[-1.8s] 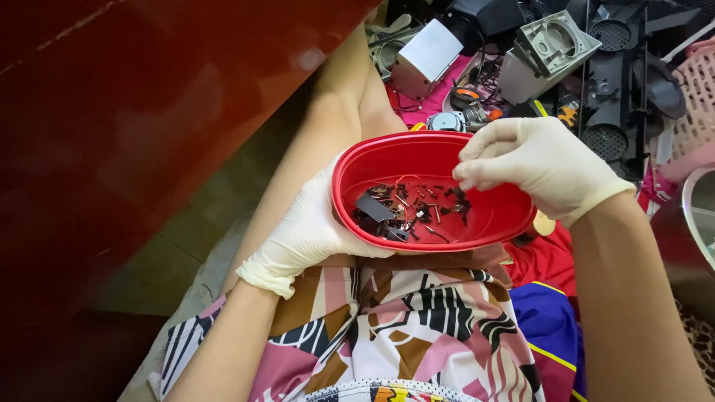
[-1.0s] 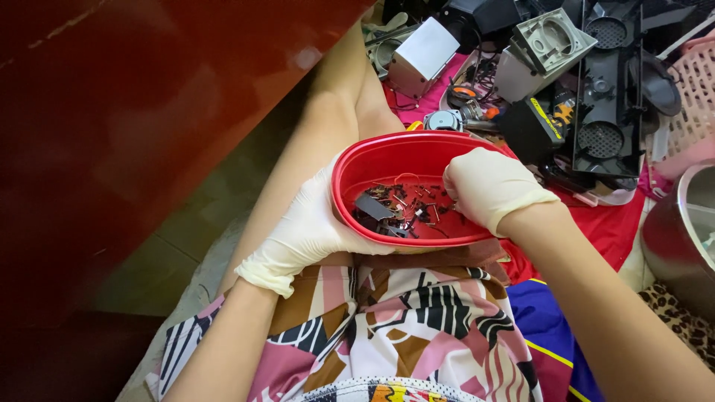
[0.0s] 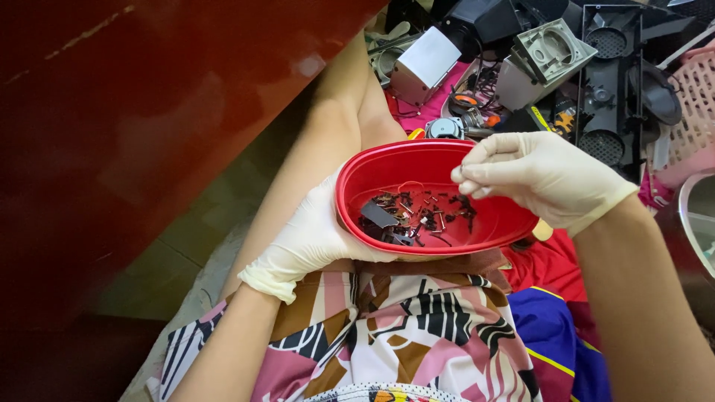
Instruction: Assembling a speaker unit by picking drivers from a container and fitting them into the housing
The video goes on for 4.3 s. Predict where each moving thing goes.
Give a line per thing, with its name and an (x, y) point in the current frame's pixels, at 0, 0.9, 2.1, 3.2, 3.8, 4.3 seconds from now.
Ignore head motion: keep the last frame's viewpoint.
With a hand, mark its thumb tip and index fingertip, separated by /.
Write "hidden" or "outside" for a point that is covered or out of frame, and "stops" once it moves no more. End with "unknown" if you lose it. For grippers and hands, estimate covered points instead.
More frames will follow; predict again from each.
right hand: (474, 172)/(470, 172) (478, 159)/(459, 154) (455, 211)/(457, 215) (438, 227)/(434, 224) (422, 240)/(420, 230) (441, 217)/(434, 218)

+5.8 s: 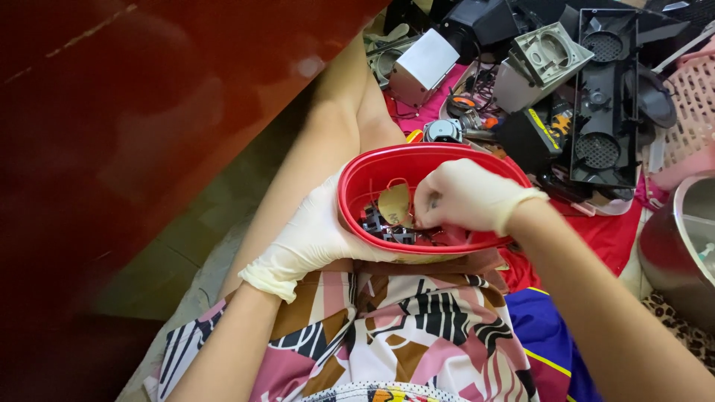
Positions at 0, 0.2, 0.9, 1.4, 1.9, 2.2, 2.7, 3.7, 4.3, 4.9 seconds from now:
red oval plastic tub: (433, 200) (434, 199) (432, 198) (432, 199) (436, 203) (439, 205) (439, 204) (431, 202) (434, 200) (500, 181)
left hand: (396, 259)/(386, 162) (396, 258)/(386, 162) (396, 258)/(385, 162) (393, 257)/(384, 162) (395, 261)/(387, 165) (391, 261)/(394, 177) (392, 261)/(390, 179) (395, 264)/(385, 164) (388, 258)/(385, 178) (436, 205)/(450, 145)
right hand: (420, 230)/(418, 225) (443, 197)/(437, 201) (434, 219)/(430, 213) (423, 223)/(422, 225) (451, 182)/(449, 189) (512, 142)/(491, 145) (474, 147)/(466, 154) (433, 183)/(433, 194) (509, 121)/(480, 128) (552, 189)/(546, 189)

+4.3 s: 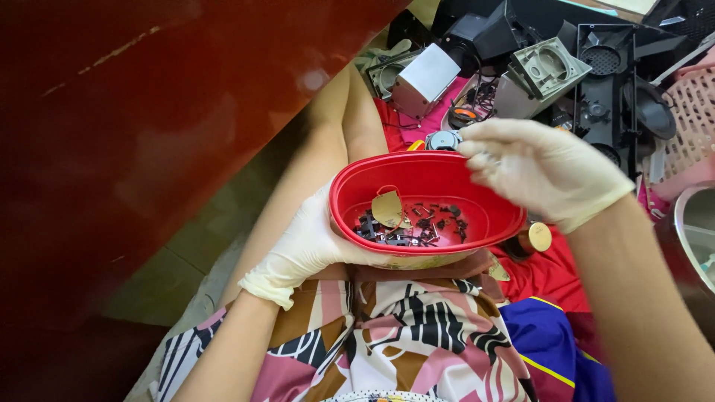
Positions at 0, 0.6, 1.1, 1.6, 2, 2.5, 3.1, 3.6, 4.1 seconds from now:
red oval plastic tub: (427, 205) (488, 186) (622, 251) (593, 264) stops
brown cloth: (430, 272) (430, 272) (430, 272) (430, 272) (430, 272) (430, 272) (390, 242) (424, 212) (429, 186)
left hand: (382, 263)/(379, 186) (429, 211)/(441, 152) (443, 205)/(442, 190) (435, 207)/(437, 193) (431, 176)/(435, 169) (347, 183)/(345, 187) (353, 240)/(348, 232) (406, 258)/(381, 167) (332, 172)/(364, 130)
right hand: (495, 129)/(468, 135) (542, 193)/(536, 194) (655, 318)/(655, 321) (663, 318)/(674, 340) (563, 204)/(550, 206) (417, 188)/(398, 175) (394, 216)/(394, 213) (464, 164)/(460, 159) (515, 176)/(496, 172)

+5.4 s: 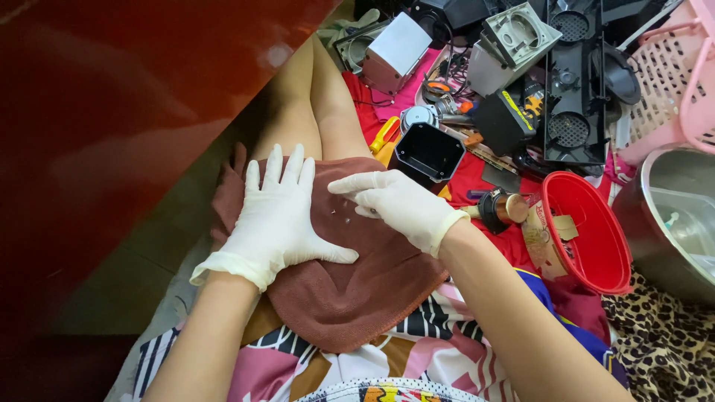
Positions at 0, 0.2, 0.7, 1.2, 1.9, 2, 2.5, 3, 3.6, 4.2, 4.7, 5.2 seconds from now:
black speaker driver with metal magnet: (502, 210) (502, 210) (502, 210) (502, 211) (511, 185) (522, 153) (346, 147) (287, 188) (274, 185) (277, 186) (289, 194) (291, 192)
small silver screw: hidden hidden hidden (345, 205) (345, 205) (345, 205) (345, 205) hidden hidden (343, 189) (328, 175) (330, 176)
left hand: (348, 255)/(307, 161) (349, 259)/(303, 159) (345, 243)/(304, 158) (348, 242)/(307, 162) (349, 241)/(307, 156) (346, 234)/(303, 153) (252, 119)/(333, 135) (252, 153)/(319, 158) (224, 149)/(307, 153) (229, 146)/(312, 154) (255, 153)/(317, 167) (259, 154)/(313, 163)
right hand: (352, 183)/(343, 183) (361, 208)/(332, 176) (347, 202)/(340, 175) (511, 219)/(524, 208) (515, 199)/(537, 198) (518, 170)/(547, 167) (358, 184)/(353, 110) (369, 161)/(365, 142) (344, 209)/(343, 202) (349, 192)/(349, 193) (339, 184)/(339, 172) (341, 188)/(341, 174)

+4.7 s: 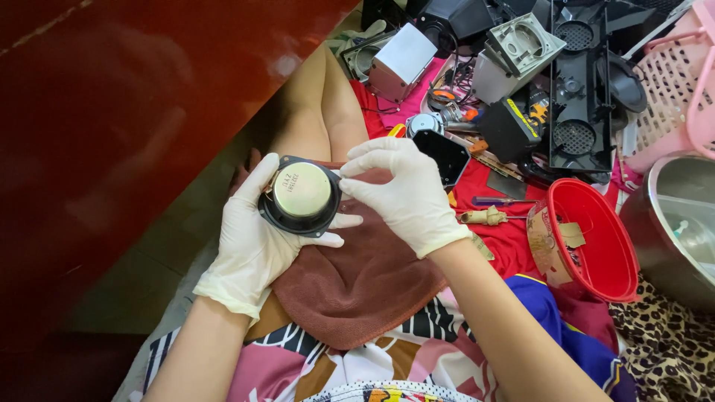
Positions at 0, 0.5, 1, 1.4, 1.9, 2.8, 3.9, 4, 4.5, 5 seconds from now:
black speaker driver with metal magnet: (301, 195) (304, 194) (305, 191) (304, 189) (300, 189) (375, 170) (397, 177) (396, 177) (394, 176) (380, 179)
left hand: (268, 156)/(327, 170) (272, 157)/(324, 166) (273, 154)/(326, 168) (273, 153)/(320, 164) (268, 150)/(329, 163) (337, 141)/(374, 144) (337, 204)/(340, 201) (338, 198)/(340, 187) (343, 208)/(345, 199) (326, 162)/(333, 155)
right hand: (349, 187)/(349, 176) (350, 191)/(351, 177) (352, 190)/(346, 174) (353, 188)/(348, 172) (385, 178)/(355, 172) (360, 170)/(388, 152) (384, 182)/(412, 151) (383, 183)/(409, 154) (385, 183)/(409, 152) (367, 194)/(385, 151)

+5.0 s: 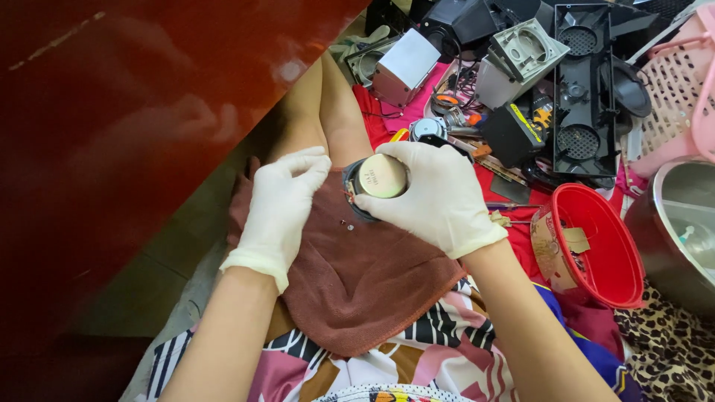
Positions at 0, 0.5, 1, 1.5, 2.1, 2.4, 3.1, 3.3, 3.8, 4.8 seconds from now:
black speaker driver with metal magnet: (377, 182) (371, 180) (369, 180) (369, 183) (377, 177) (413, 162) (406, 163) (409, 160) (406, 161) (401, 162)
small silver screw: hidden (329, 171) (329, 170) (336, 165) (341, 161) (381, 145) (374, 147) (377, 142) (375, 145) (370, 146)
left hand: (322, 168)/(329, 160) (315, 168)/(328, 164) (318, 169)/(329, 164) (326, 168)/(334, 162) (308, 149)/(321, 155) (337, 209)/(336, 214) (343, 209)/(341, 210) (349, 201)/(348, 196) (349, 226)/(341, 222) (350, 228)/(341, 215)
right hand: (363, 198)/(380, 156) (354, 191)/(374, 154) (352, 194)/(372, 148) (354, 201)/(370, 152) (363, 191)/(383, 152) (395, 172)/(421, 133) (388, 175)/(416, 137) (395, 167)/(417, 134) (392, 167)/(413, 137) (386, 170)/(409, 139)

